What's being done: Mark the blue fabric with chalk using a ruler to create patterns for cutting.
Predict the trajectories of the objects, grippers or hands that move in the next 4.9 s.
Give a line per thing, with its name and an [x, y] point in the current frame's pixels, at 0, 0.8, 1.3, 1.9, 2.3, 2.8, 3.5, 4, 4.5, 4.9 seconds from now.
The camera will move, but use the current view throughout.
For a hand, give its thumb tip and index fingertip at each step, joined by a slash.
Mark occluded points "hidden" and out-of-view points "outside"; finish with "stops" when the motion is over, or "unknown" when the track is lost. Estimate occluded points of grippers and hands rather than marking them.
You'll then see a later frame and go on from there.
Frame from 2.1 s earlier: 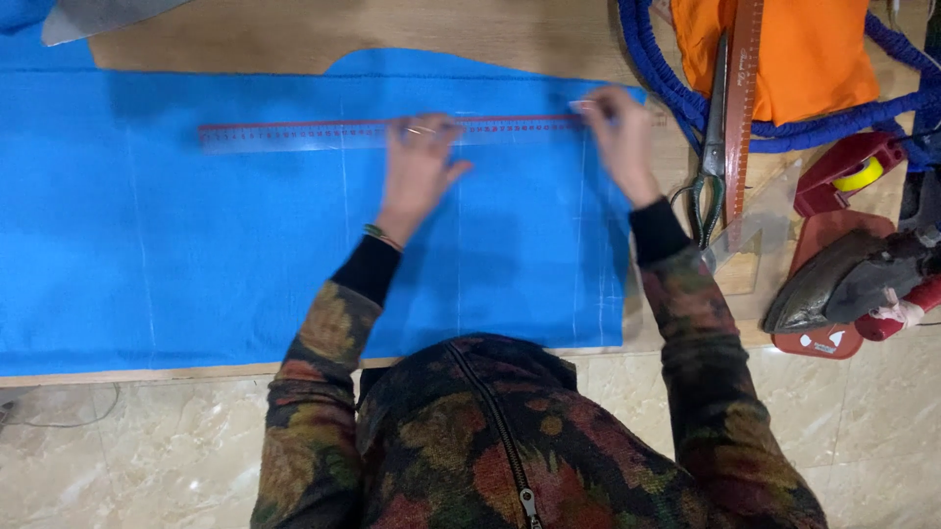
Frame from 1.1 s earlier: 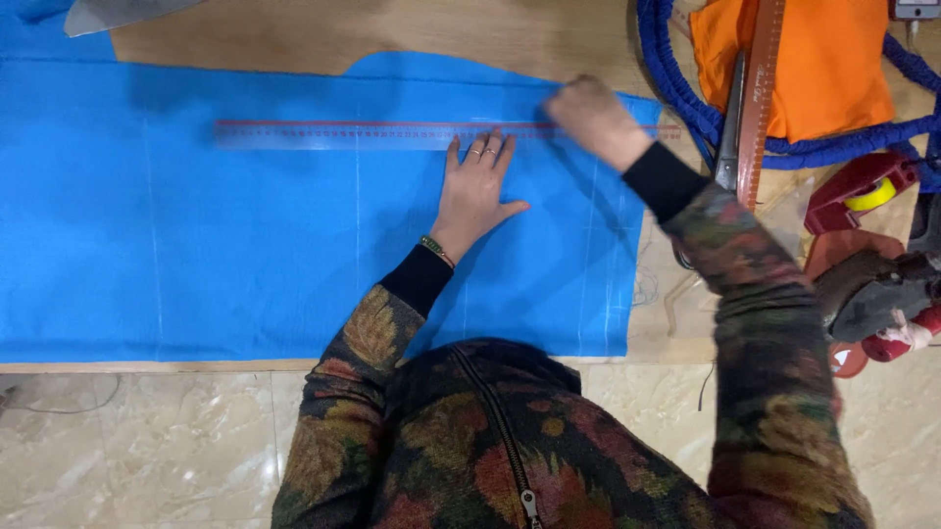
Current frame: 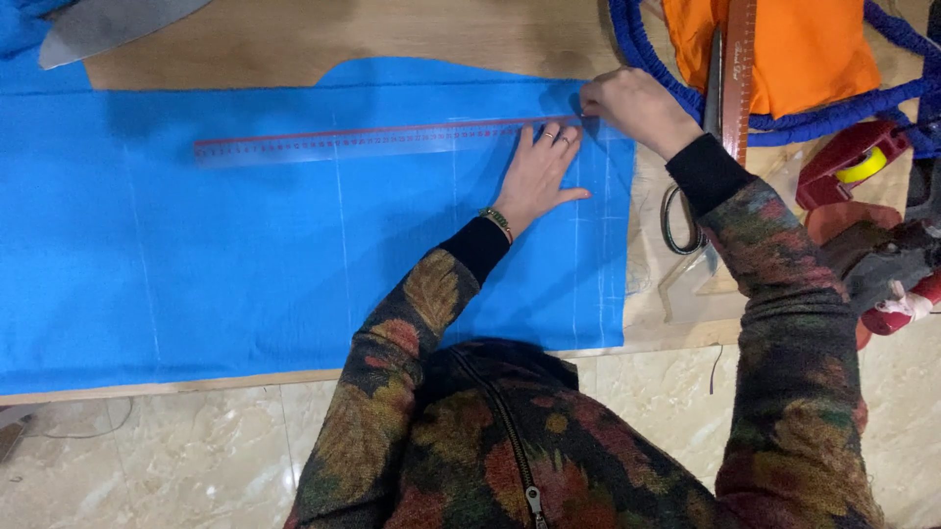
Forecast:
clear ruler with red edge: [419, 140] [426, 136] [423, 136] [412, 205] [438, 124] [345, 132] [365, 90] [364, 89] [355, 92] [356, 95]
white tailor's chalk: [584, 115] [614, 164] [610, 238] [536, 308] [449, 317] [469, 317] [524, 308] [545, 318] stops
left hand: [594, 194]/[577, 129] [528, 152]/[527, 127] [435, 146]/[408, 125] [465, 232]/[439, 210] [462, 223]/[468, 200] [354, 126]/[332, 137] [343, 72]/[305, 101] [351, 75]/[309, 94] [359, 84]/[314, 95] [360, 87]/[315, 95]
right hand: [586, 109]/[590, 110] [610, 163]/[616, 165] [604, 237]/[605, 236] [529, 309]/[535, 310] [450, 318]/[449, 313] [470, 316]/[470, 318] [524, 307]/[526, 307] [546, 314]/[547, 318] stops

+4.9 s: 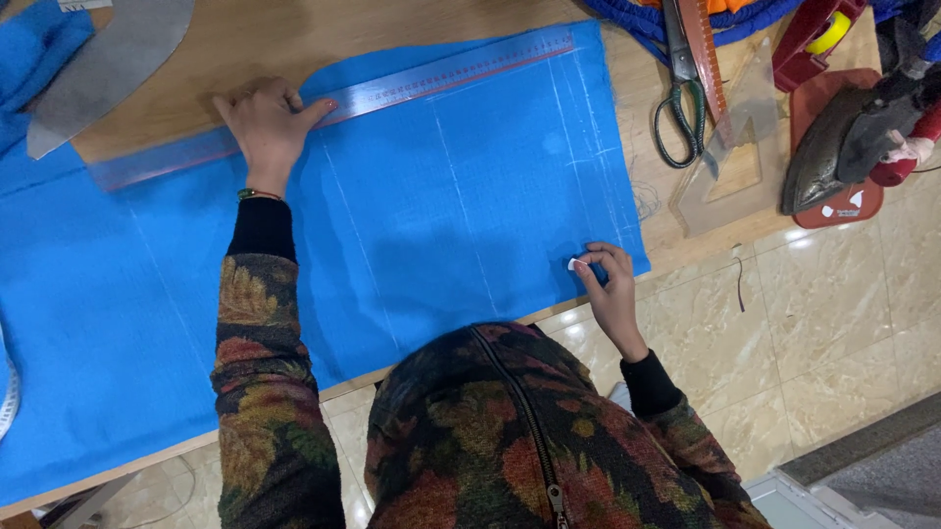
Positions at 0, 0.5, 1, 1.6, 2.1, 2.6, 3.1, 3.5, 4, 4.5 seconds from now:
clear ruler with red edge: [335, 107] [338, 109] [337, 107] [335, 108] [337, 107] [337, 104] [489, 151] [655, 175] [466, 245] [474, 285]
white tailor's chalk: [573, 264] [573, 264] [572, 262] [570, 263] [569, 263] [571, 263] [570, 273] [592, 317] [518, 386] [504, 369]
left hand: [336, 98]/[297, 117] [337, 100]/[301, 123] [336, 98]/[297, 123] [337, 99]/[297, 121] [340, 100]/[300, 121] [331, 96]/[297, 119] [454, 185]/[441, 178] [591, 272]/[592, 259] [461, 223]/[431, 192] [462, 225]/[439, 175]
right hand: [577, 264]/[576, 262] [575, 264]/[575, 261] [575, 262]/[574, 260] [574, 263]/[573, 261] [573, 264]/[573, 261] [573, 263]/[573, 262] [572, 269]/[568, 271] [592, 323]/[591, 313] [518, 387]/[516, 386] [506, 371]/[504, 370]

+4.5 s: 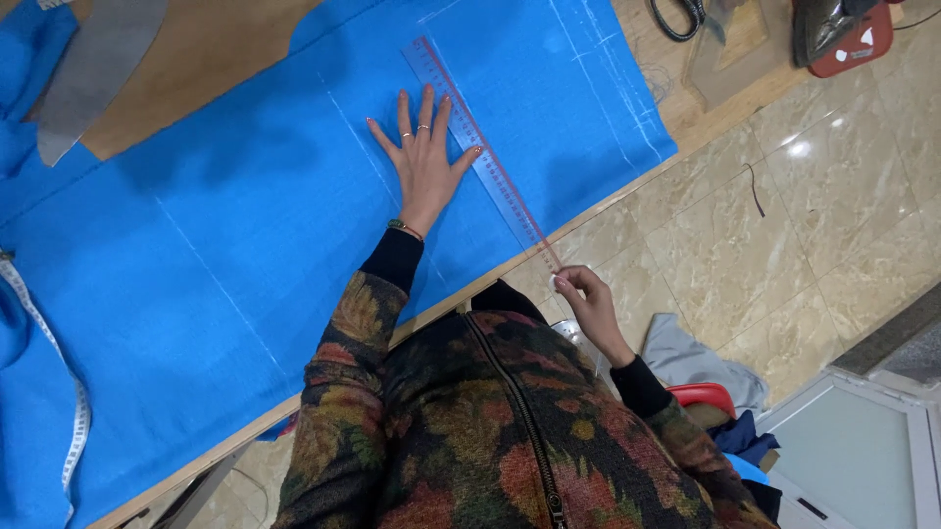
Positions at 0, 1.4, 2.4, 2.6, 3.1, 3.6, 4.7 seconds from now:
clear ruler with red edge: [507, 203] [531, 246] [529, 239] [529, 240] [440, 109] [219, 413] [303, 350]
white tailor's chalk: [556, 281] [564, 258] [502, 106] [542, 236] [514, 281] [476, 262] [392, 286]
left hand: [483, 145]/[449, 97] [485, 154]/[464, 116] [501, 167]/[466, 107] [499, 166]/[466, 105] [479, 182]/[426, 147] [165, 447]/[205, 400] [301, 335]/[310, 360]
right hand: [558, 280]/[555, 283] [560, 258]/[560, 255] [498, 106]/[509, 110] [546, 233]/[546, 234] [517, 275]/[516, 277] [477, 254]/[472, 254] [394, 284]/[384, 279]

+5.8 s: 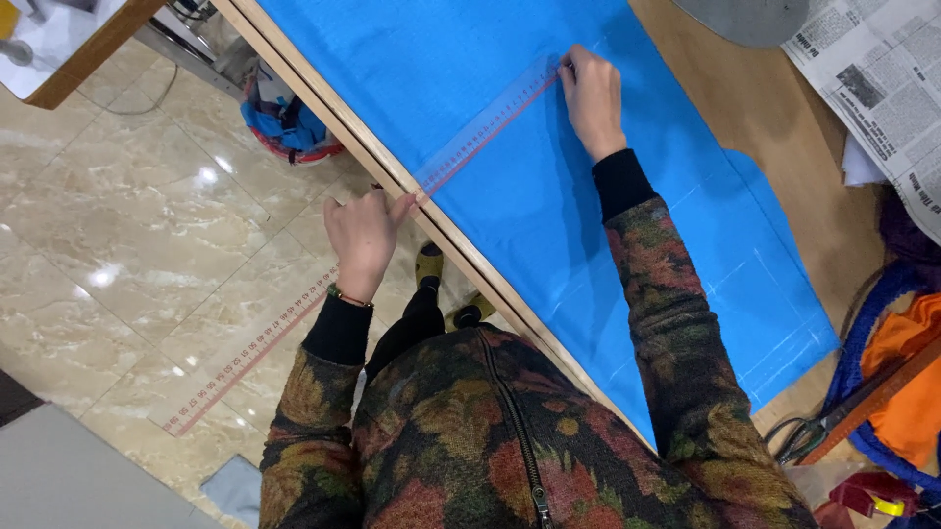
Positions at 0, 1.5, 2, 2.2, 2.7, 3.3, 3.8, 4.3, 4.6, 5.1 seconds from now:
clear ruler with red edge: [375, 223] [442, 332] [444, 334] [441, 332] [439, 330] [442, 330] [286, 303] [118, 183] [251, 159] [476, 129]
white tailor's chalk: [560, 68] [498, 194] [498, 181] [499, 164] [487, 158] [512, 158] [528, 247] [429, 248] [391, 242] [499, 212]
left hand: [414, 192]/[382, 228] [437, 339]/[440, 317] [445, 335]/[445, 312] [444, 334]/[438, 308] [451, 330]/[439, 306] [449, 335]/[445, 308] [281, 292]/[278, 264] [113, 183]/[118, 166] [276, 168]/[291, 170] [375, 138]/[353, 83]
right hand: [566, 64]/[564, 70] [496, 197]/[496, 192] [496, 176]/[493, 176] [499, 166]/[495, 162] [489, 157]/[488, 157] [513, 165]/[513, 163] [530, 244]/[527, 240] [424, 253]/[425, 238] [388, 235]/[397, 242] [501, 212]/[500, 212]

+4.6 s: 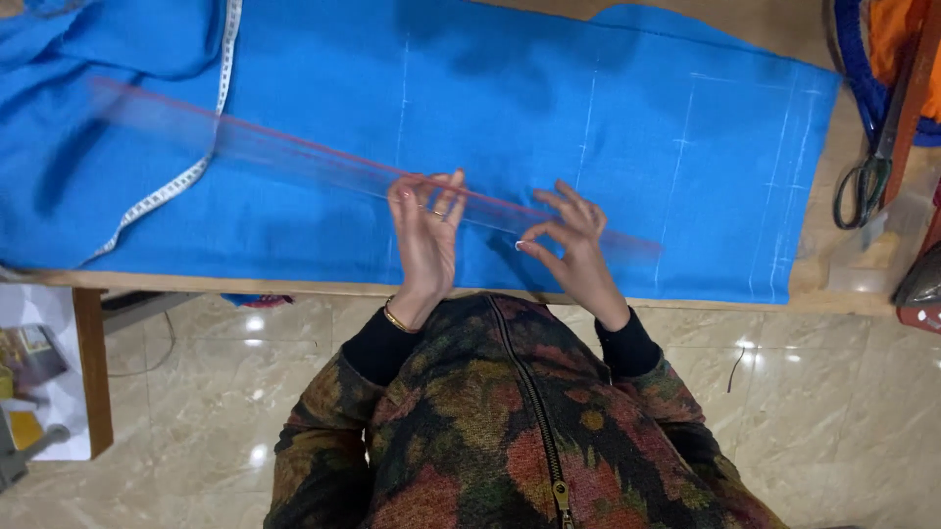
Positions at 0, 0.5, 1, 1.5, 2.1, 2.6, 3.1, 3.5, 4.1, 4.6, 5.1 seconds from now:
clear ruler with red edge: [375, 179] [575, 115] [510, 132] [511, 164] [529, 165] [512, 166] [507, 162] [514, 150] [499, 142] [436, 134] [435, 124]
white tailor's chalk: [520, 245] [607, 199] [599, 202] [622, 184] [725, 136] [694, 135] [682, 140] [635, 139] [536, 114] [587, 136] [509, 123]
left hand: [400, 185]/[413, 184] [468, 136]/[442, 81] [418, 130]/[376, 75] [397, 137]/[408, 131] [415, 180]/[417, 175] [411, 174]/[396, 153] [408, 162]/[386, 133] [406, 150]/[386, 119] [393, 129]/[375, 104] [325, 118]/[301, 95] [331, 94]/[312, 77]
right hand: [519, 239]/[525, 245] [609, 198]/[609, 199] [600, 198]/[601, 200] [625, 186]/[627, 184] [718, 134]/[725, 131] [692, 134]/[692, 135] [683, 136]/[682, 140] [633, 136]/[636, 143] [528, 117]/[532, 116] [586, 135]/[589, 143] [506, 121]/[515, 130]

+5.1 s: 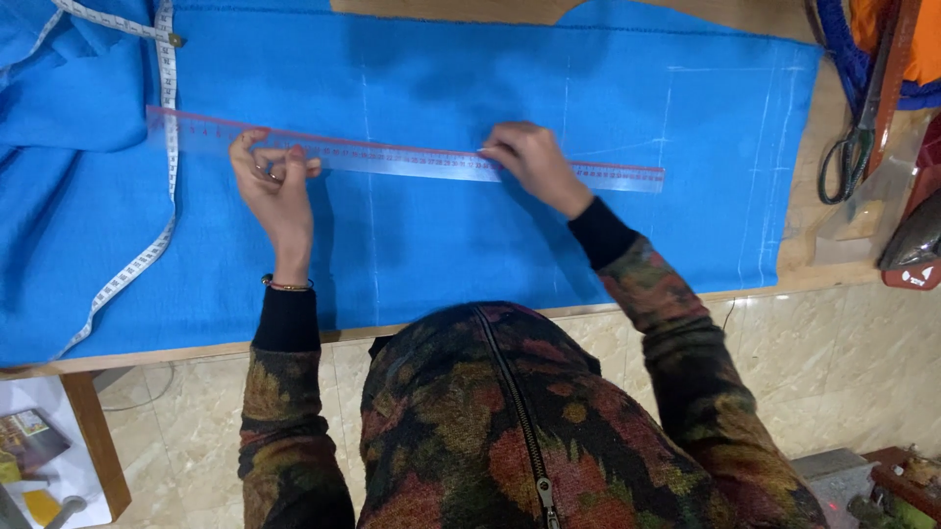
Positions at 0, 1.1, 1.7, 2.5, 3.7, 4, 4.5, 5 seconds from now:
clear ruler with red edge: [404, 162] [353, 157] [363, 164] [364, 179] [360, 234] [360, 238] [361, 239] [350, 249]
white tailor's chalk: [482, 151] [441, 150] [411, 144] [526, 286] [376, 133] [370, 131] [372, 200] [407, 282]
left hand: [289, 148]/[266, 134] [235, 140]/[211, 127] [236, 154]/[203, 137] [417, 211]/[432, 188] [370, 233]/[345, 204] [369, 232]/[342, 201] [369, 233]/[343, 204] [357, 244]/[336, 210]
right hand: [479, 150]/[490, 157] [441, 147]/[449, 154] [414, 141]/[417, 138] [524, 291]/[526, 288] [372, 130]/[374, 126] [367, 122]/[371, 123] [364, 188]/[374, 199] [411, 286]/[401, 268]

